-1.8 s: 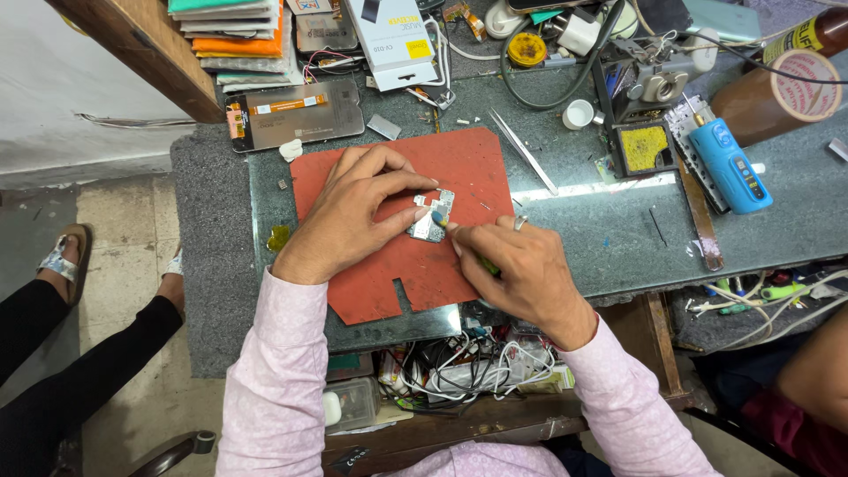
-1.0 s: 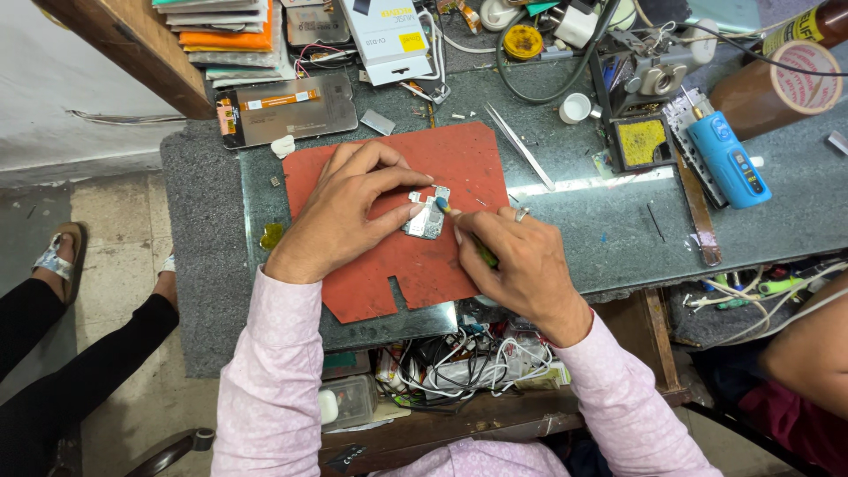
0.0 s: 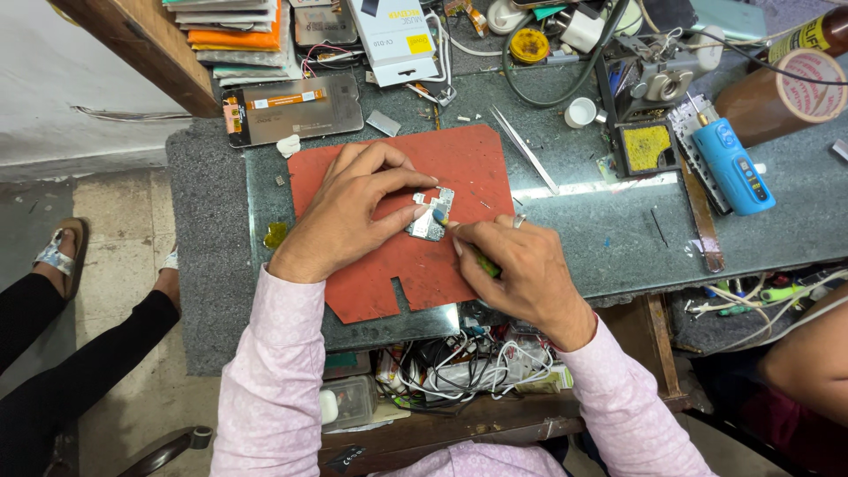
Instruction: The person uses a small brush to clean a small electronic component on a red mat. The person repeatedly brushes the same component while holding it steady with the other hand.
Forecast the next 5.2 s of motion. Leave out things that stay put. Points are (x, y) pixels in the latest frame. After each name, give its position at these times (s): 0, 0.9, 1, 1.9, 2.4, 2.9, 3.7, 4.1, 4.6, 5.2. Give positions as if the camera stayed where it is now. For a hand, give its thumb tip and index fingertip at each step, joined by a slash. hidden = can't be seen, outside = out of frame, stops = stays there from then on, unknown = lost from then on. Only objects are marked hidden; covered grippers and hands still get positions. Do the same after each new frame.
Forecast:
small brush with blue head and green handle: (449, 225) (444, 220) (451, 211) (453, 204) (452, 211) (453, 202) stops
right hand: (459, 247)/(454, 234) (456, 243)/(452, 227) (461, 233)/(457, 217) (460, 226)/(459, 213) (463, 235)/(456, 219) (463, 226)/(462, 214) stops

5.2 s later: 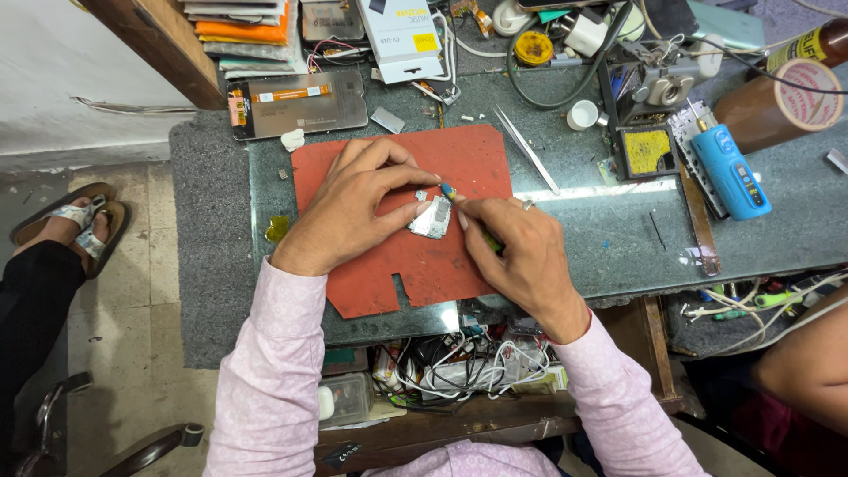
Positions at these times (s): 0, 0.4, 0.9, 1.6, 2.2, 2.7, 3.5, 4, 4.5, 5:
small brush with blue head and green handle: (457, 200) (453, 205) (456, 198) (457, 202) (457, 197) (453, 203) (458, 198) (453, 209) (450, 221) (459, 205)
right hand: (466, 222)/(465, 211) (463, 227)/(460, 215) (466, 220)/(465, 210) (465, 225)/(464, 213) (467, 219)/(466, 208) (459, 221)/(460, 211) (466, 220)/(469, 211) (462, 229)/(459, 216) (463, 240)/(460, 230) (467, 225)/(465, 215)

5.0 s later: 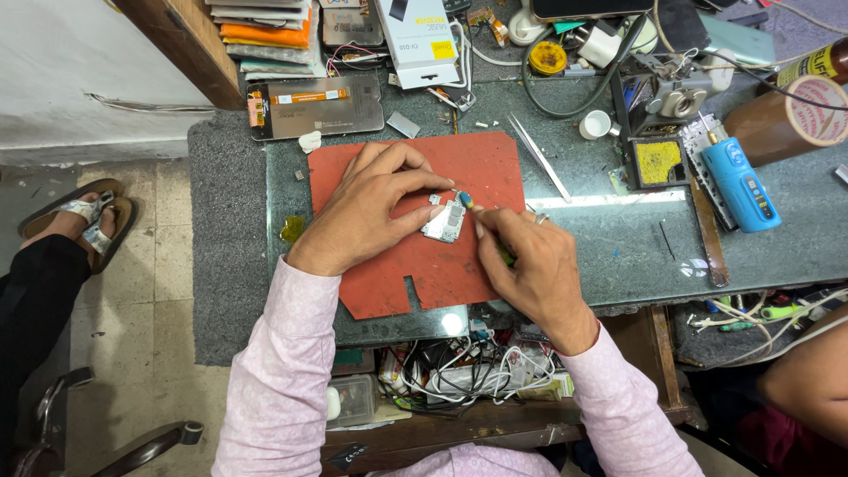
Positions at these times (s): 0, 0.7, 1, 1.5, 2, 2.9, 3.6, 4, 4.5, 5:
small brush with blue head and green handle: (474, 208) (472, 207) (470, 210) (469, 208) (468, 213) (463, 218) (466, 213) (467, 209) (461, 220) (467, 214)
right hand: (481, 228)/(480, 219) (476, 227)/(477, 218) (476, 229)/(474, 221) (475, 231)/(475, 219) (474, 235)/(475, 227) (473, 239)/(471, 226) (474, 234)/(472, 223) (476, 235)/(474, 219) (471, 245)/(468, 231) (477, 240)/(472, 226)

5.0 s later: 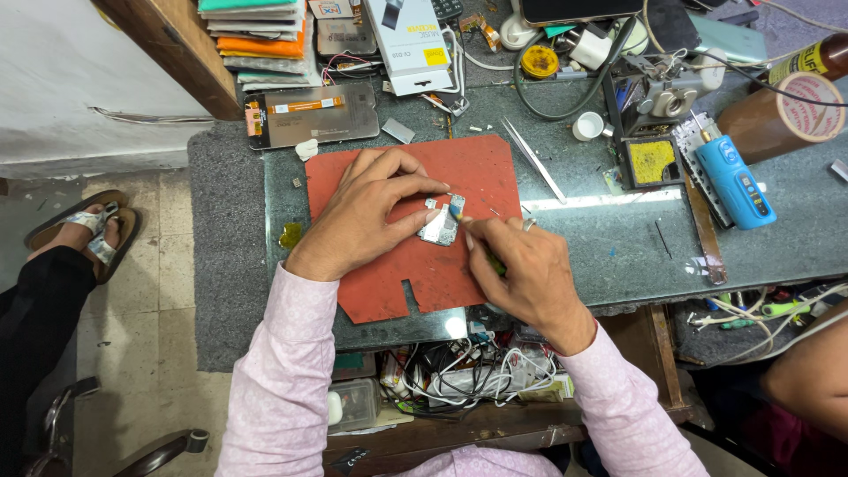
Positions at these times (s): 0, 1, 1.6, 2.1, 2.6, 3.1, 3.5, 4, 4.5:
small brush with blue head and green handle: (464, 219) (469, 215) (465, 214) (468, 217) (459, 199) (456, 219) (456, 216) (458, 215) (458, 205)
right hand: (474, 243)/(469, 229) (475, 238)/(474, 224) (473, 239)/(470, 224) (472, 244)/(470, 224) (462, 231)/(460, 202) (460, 262)/(458, 224) (460, 260)/(457, 221) (462, 258)/(459, 218) (463, 248)/(459, 211)

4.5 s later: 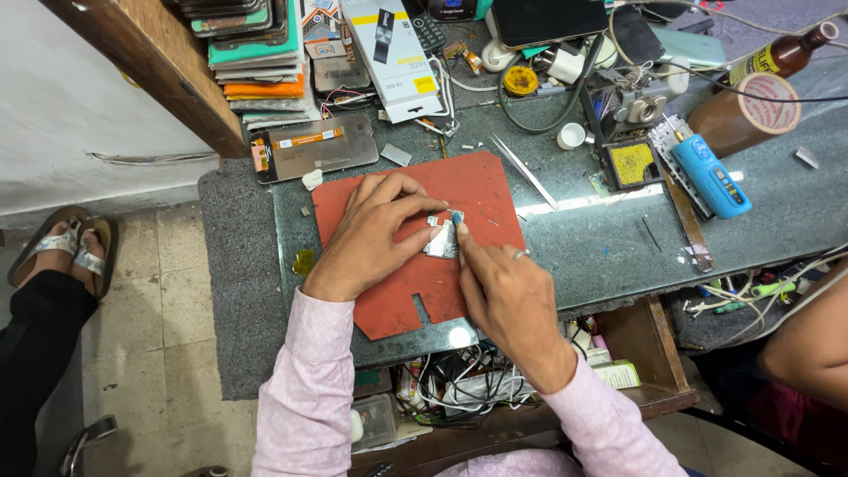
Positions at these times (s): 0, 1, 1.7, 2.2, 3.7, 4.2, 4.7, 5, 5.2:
small brush with blue head and green handle: (458, 223) (457, 226) (454, 218) (453, 235) (455, 255) (457, 259) (456, 255) (457, 233) (456, 246)
right hand: (466, 262)/(460, 228) (464, 265)/(458, 229) (459, 255)/(454, 222) (461, 273)/(453, 238) (464, 293)/(456, 257) (467, 301)/(458, 260) (465, 297)/(457, 259) (464, 271)/(457, 238) (463, 287)/(457, 250)

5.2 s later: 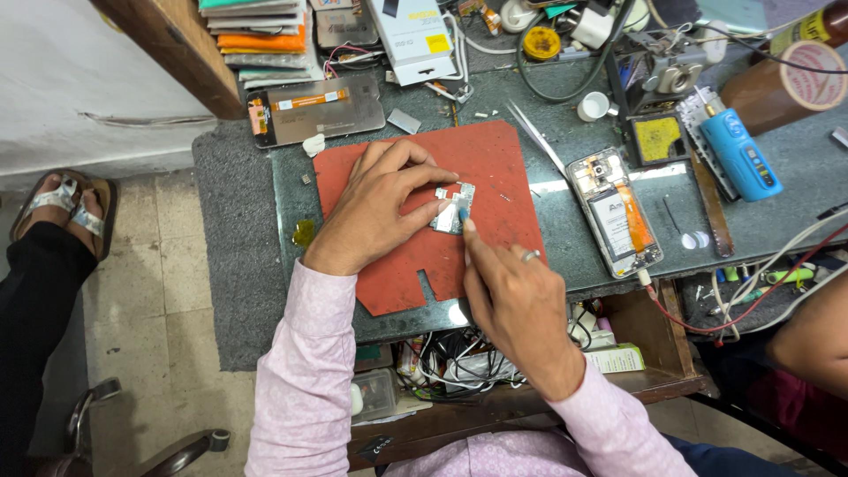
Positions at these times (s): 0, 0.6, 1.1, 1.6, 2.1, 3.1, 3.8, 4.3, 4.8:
small brush with blue head and green handle: (465, 219) (467, 229) (467, 212) (469, 190) (472, 200) (472, 222) (475, 212) (471, 218) (465, 220)
right hand: (471, 262)/(466, 223) (472, 272)/(468, 235) (474, 255)/(467, 216) (471, 228)/(469, 196) (474, 237)/(472, 204) (475, 267)/(473, 225) (479, 251)/(475, 218) (479, 258)/(473, 221) (469, 260)/(465, 224)

